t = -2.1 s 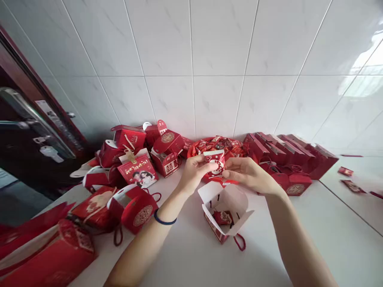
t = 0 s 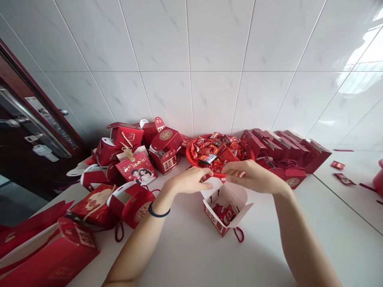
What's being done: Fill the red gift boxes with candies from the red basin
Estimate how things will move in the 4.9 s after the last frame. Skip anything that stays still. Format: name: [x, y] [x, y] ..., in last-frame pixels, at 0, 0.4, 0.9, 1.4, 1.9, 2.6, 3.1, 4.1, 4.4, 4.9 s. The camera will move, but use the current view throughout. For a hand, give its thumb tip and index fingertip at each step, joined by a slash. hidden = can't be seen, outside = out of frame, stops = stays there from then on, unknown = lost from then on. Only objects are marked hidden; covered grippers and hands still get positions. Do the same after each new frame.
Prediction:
red gift box with double-happiness label: [225, 211] [225, 213] [227, 216] [223, 213] [224, 213] [228, 220] [226, 218] [218, 210] [221, 211] [232, 206]
left hand: [211, 185]/[211, 182] [209, 193]/[209, 186] [208, 197]/[213, 197] [206, 193]/[210, 196] [207, 193]/[209, 185] [225, 219]/[226, 207] [223, 207]/[220, 187] [213, 192]/[212, 186] [210, 190]/[210, 184] [210, 181]/[225, 180]
right hand: [225, 177]/[221, 180] [252, 213]/[236, 191] [245, 191]/[234, 187] [245, 192]/[231, 191] [248, 200]/[232, 183] [235, 188]/[233, 182] [235, 196]/[222, 196] [241, 193]/[238, 191] [230, 204]/[226, 194] [236, 186]/[240, 191]

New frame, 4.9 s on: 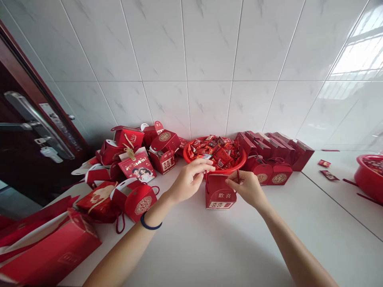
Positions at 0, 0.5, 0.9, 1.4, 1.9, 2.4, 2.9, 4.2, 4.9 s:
red gift box with double-happiness label: [220, 192] [223, 198] [240, 187] [322, 182] [296, 172] stops
red gift box with round gold emblem: [165, 142] [165, 142] [165, 142] [165, 142] [165, 142] [165, 142] [165, 142] [168, 139] [200, 203]
left hand: [203, 173]/[216, 172] [226, 180]/[238, 170] [221, 178]/[226, 166] [201, 191]/[204, 192] [202, 194]/[204, 195] [203, 195]/[205, 198] [203, 197]/[205, 199] [158, 137]/[159, 135] [207, 181]/[213, 191]
right hand: [226, 179]/[230, 184] [220, 182]/[222, 186] [246, 171]/[249, 180] [330, 166]/[330, 170] [297, 155]/[300, 161] unknown

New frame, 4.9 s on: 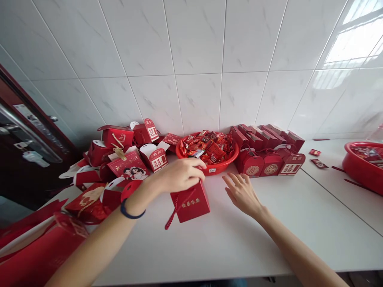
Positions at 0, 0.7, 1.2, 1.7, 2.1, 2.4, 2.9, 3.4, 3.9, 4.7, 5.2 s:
red gift box with round gold emblem: [190, 199] [204, 197] [199, 198] [197, 196] [198, 198] [199, 197] [201, 200] [200, 195] stops
handful of red wrapped candies: hidden hidden hidden hidden hidden hidden hidden hidden hidden [204, 144] [188, 149]
left hand: [197, 177]/[204, 186] [207, 198]/[213, 186] [205, 208]/[207, 192] [197, 194]/[193, 184] [193, 205]/[193, 181] [194, 206]/[193, 180] [194, 206]/[191, 187] [186, 189]/[189, 179] [186, 160]/[190, 161] [208, 149]/[208, 147] [191, 142]/[189, 145]
right hand: [227, 186]/[222, 178] [217, 188]/[209, 179] [215, 192]/[211, 189] [210, 200]/[209, 189] [209, 206]/[208, 188] [209, 205]/[208, 185] [210, 205]/[205, 186] [217, 166]/[215, 162] [222, 139]/[221, 138] [206, 145]/[205, 144] [206, 164]/[205, 160]

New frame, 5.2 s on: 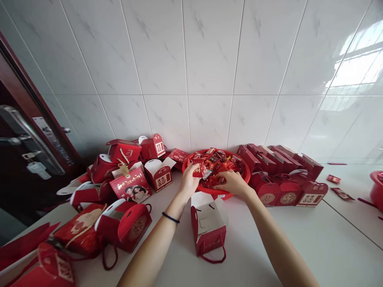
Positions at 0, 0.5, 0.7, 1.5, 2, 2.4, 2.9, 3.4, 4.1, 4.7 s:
right hand: [216, 187]/[215, 182] [216, 175]/[217, 179] [219, 169]/[219, 174] [218, 172]/[223, 177] [219, 159]/[226, 173] [204, 170]/[199, 163] [202, 169]/[208, 168] [201, 178]/[209, 174] [215, 162]/[213, 155] [223, 163]/[221, 157]

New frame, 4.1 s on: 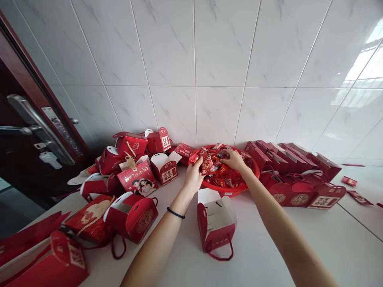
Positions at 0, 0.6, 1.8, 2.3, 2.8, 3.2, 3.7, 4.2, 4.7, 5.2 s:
handful of red wrapped candies: [205, 163] [205, 164] [207, 165] [209, 173] [215, 175] [214, 176] [213, 177] [213, 177] [206, 171] [212, 173]
left hand: [205, 156]/[204, 156] [203, 158]/[206, 157] [209, 160]/[207, 158] [221, 169]/[217, 171] [222, 167]/[214, 177] [220, 166]/[216, 172] [225, 175]/[218, 177] [226, 169]/[219, 172] [206, 163]/[210, 159] [219, 169]/[219, 165]
right hand: [221, 158]/[220, 150] [230, 159]/[228, 153] [228, 153]/[227, 151] [223, 178]/[224, 179] [224, 182]/[236, 186] [226, 184]/[236, 190] [222, 181]/[230, 189] [223, 178]/[223, 178] [215, 190]/[219, 187] [219, 177]/[225, 175]

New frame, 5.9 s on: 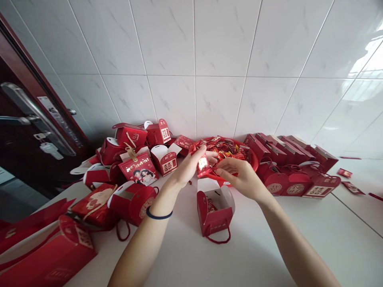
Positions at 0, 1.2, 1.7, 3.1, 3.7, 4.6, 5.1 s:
red gift box with round gold emblem: [215, 210] [215, 210] [214, 216] [212, 221] [207, 218] [207, 212] [214, 203]
handful of red wrapped candies: [206, 166] [209, 215] [209, 215] hidden hidden hidden hidden
left hand: [208, 143]/[219, 156] [194, 203]/[202, 188] [196, 211]/[204, 194] [212, 221]/[221, 205] [209, 217]/[208, 198] [209, 212]/[204, 194] [198, 188]/[206, 178]
right hand: [216, 171]/[216, 174] [220, 192]/[214, 192] [234, 220]/[226, 198] [229, 220]/[229, 209] [227, 221]/[233, 220] [226, 187]/[225, 182] [228, 178]/[226, 178]

